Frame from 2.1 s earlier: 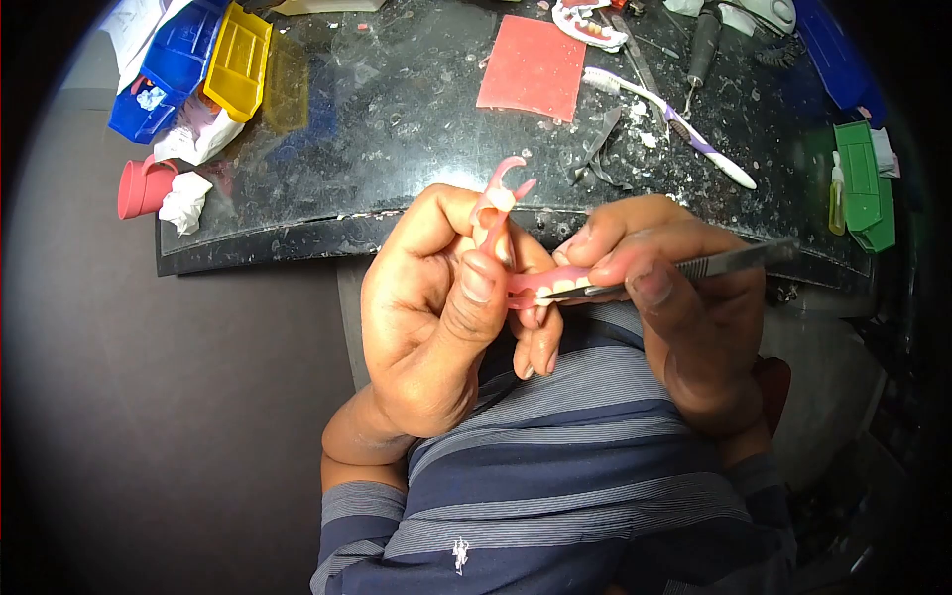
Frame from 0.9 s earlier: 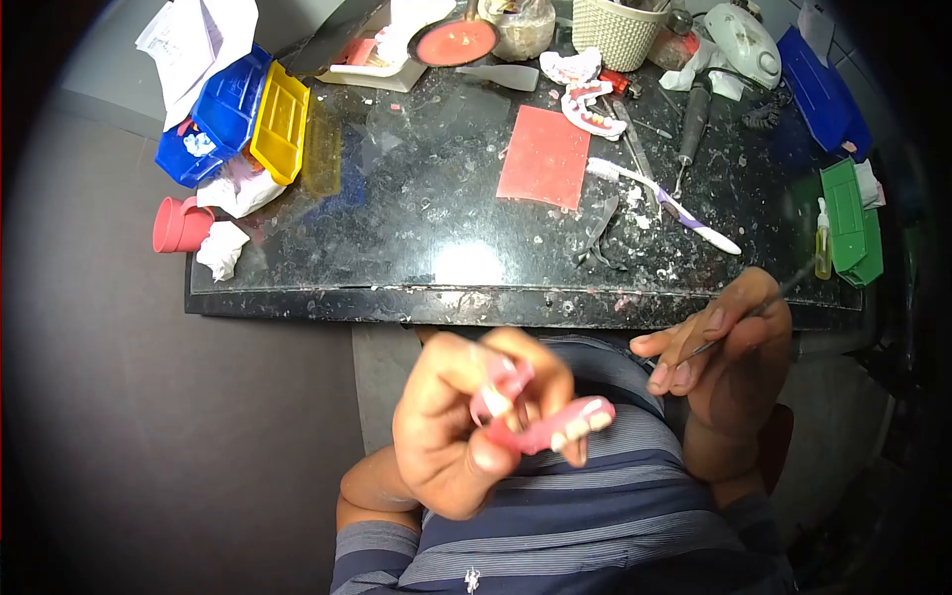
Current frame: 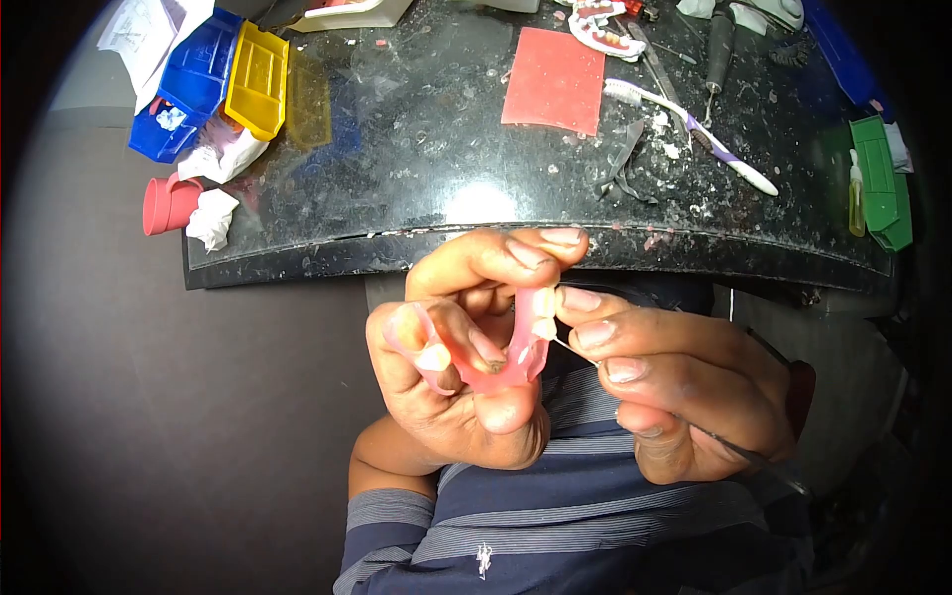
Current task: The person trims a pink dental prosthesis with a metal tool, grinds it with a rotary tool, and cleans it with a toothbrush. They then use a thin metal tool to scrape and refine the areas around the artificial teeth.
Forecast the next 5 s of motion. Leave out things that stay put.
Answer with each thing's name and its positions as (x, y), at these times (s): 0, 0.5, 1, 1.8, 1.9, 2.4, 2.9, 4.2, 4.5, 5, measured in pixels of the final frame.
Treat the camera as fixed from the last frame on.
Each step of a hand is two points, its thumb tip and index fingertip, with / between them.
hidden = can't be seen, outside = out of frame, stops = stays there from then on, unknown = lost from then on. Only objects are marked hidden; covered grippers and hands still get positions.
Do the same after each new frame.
pink partial denture: (503, 375) (502, 379) (504, 372) (546, 394) (546, 396) (578, 354) (605, 349) (602, 387) stops
metal scalpel: (684, 418) (686, 417) (691, 382) (685, 321) (681, 321) (676, 311) (707, 290) (701, 295) stops
left hand: (521, 431)/(416, 325) (545, 426)/(463, 347) (562, 399)/(496, 354) (568, 410)/(517, 426) (582, 402)/(539, 422) (583, 344)/(590, 372) (569, 406)/(510, 259) (560, 344)/(568, 282) stops
right hand: (641, 431)/(629, 369) (650, 431)/(626, 369) (661, 412)/(631, 353) (667, 343)/(607, 335) (664, 340)/(605, 333) (632, 351)/(609, 275) (635, 329)/(648, 249) (760, 284)/(677, 323) (750, 281)/(668, 316) (745, 288)/(667, 309)

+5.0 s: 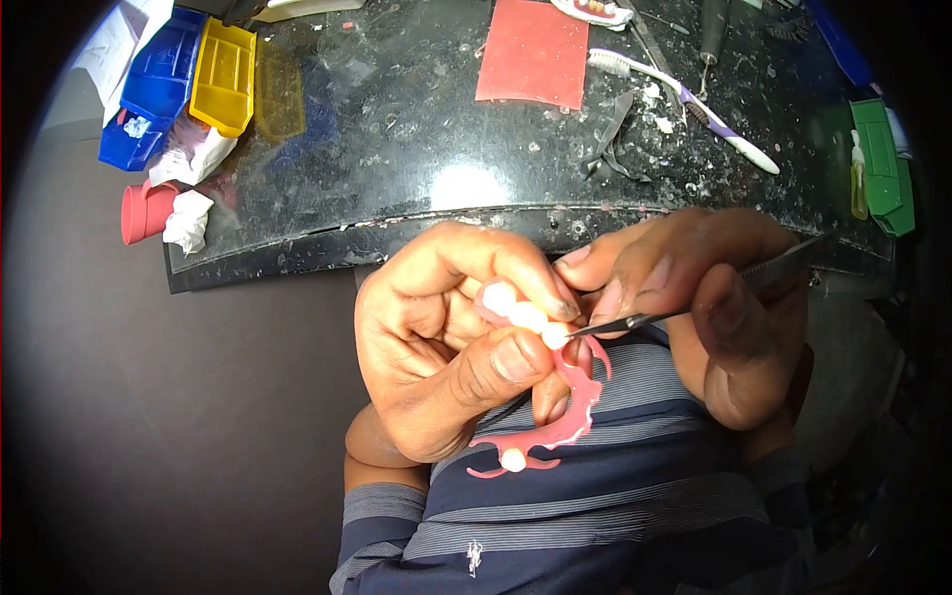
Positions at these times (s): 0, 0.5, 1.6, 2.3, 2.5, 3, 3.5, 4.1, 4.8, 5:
left hand: (529, 355)/(540, 282) (536, 335)/(534, 271) unknown
right hand: (759, 297)/(661, 314) (719, 291)/(657, 309) unknown

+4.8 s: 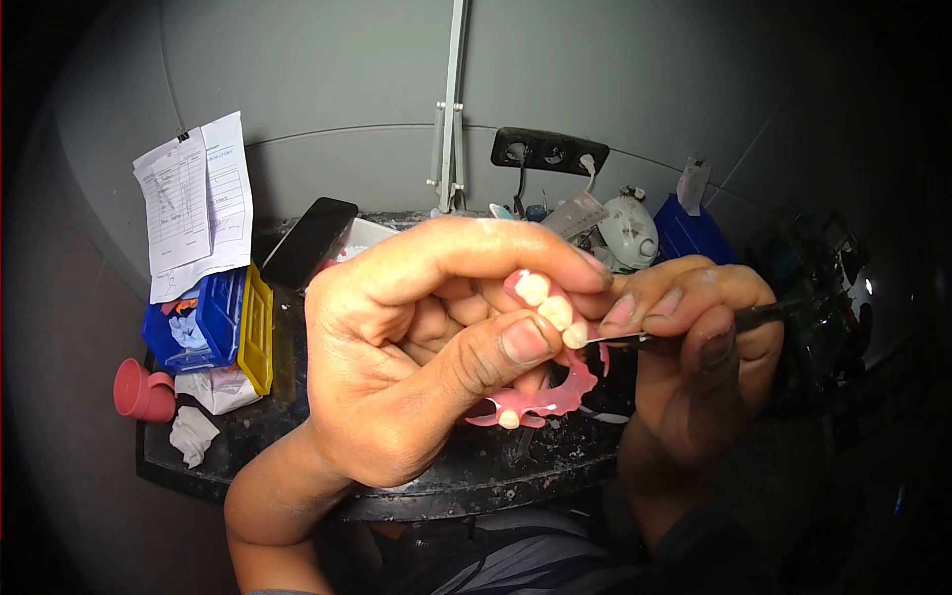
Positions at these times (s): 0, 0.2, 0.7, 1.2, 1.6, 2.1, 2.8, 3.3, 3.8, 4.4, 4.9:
pink partial denture: (571, 390) (569, 387) (567, 386) (563, 391) (559, 402) (564, 419) (563, 420) (559, 410) (556, 385) (564, 380) (567, 378)
metal scalpel: (699, 327) (696, 324) (713, 320) (712, 320) (709, 323) (717, 341) (715, 342) (717, 347) (705, 338) (718, 333) (715, 334)
left hand: (582, 342)/(554, 257) (576, 328)/(554, 254) (556, 328)/(546, 262) (568, 331)/(551, 278) (581, 335)/(558, 285) (583, 340)/(553, 299) (574, 346)/(548, 300) (568, 341)/(550, 295) (541, 315)/(539, 271) (536, 309)/(527, 260) (540, 315)/(531, 266)
right hand: (725, 334)/(661, 319) (721, 328)/(661, 316) (711, 314)/(656, 312) (706, 317)/(654, 324) (705, 328)/(652, 328) (738, 350)/(665, 338) (732, 353)/(665, 338) (704, 357)/(657, 341) (680, 330)/(636, 327) (700, 328)/(640, 319) (698, 329)/(647, 315)

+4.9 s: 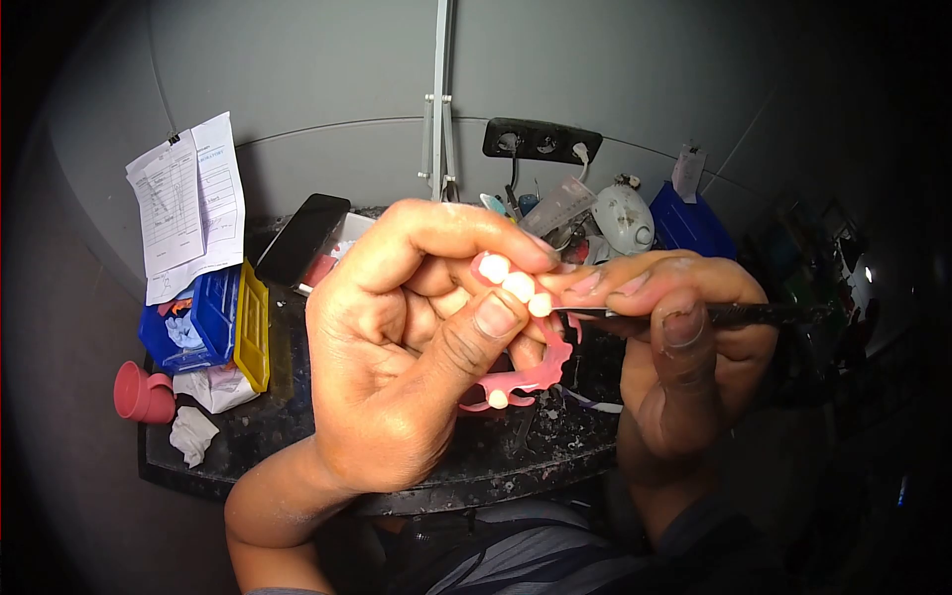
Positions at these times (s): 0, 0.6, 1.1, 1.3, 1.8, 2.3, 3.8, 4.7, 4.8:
pink partial denture: (550, 364) (553, 356) (547, 349) (564, 349) (530, 363) (503, 245) (469, 317) stops
metal scalpel: (705, 315) (698, 318) (685, 323) (670, 348) (682, 364) (675, 310) (622, 310) (617, 318) (617, 318)
left hand: (519, 299)/(511, 250) (514, 303)/(509, 247) (510, 303)/(500, 246) (514, 306)/(503, 245) (493, 264)/(521, 209) (494, 250)/(480, 169) (226, 273)/(402, 266) (228, 443)/(417, 285) (242, 450)/(433, 281)
right hand: (685, 311)/(633, 298) (683, 312)/(632, 295) (667, 321)/(622, 290) (672, 407)/(632, 306) (681, 440)/(634, 342) (675, 365)/(631, 273) (686, 300)/(621, 297) (674, 335)/(615, 304) (674, 333)/(610, 304)

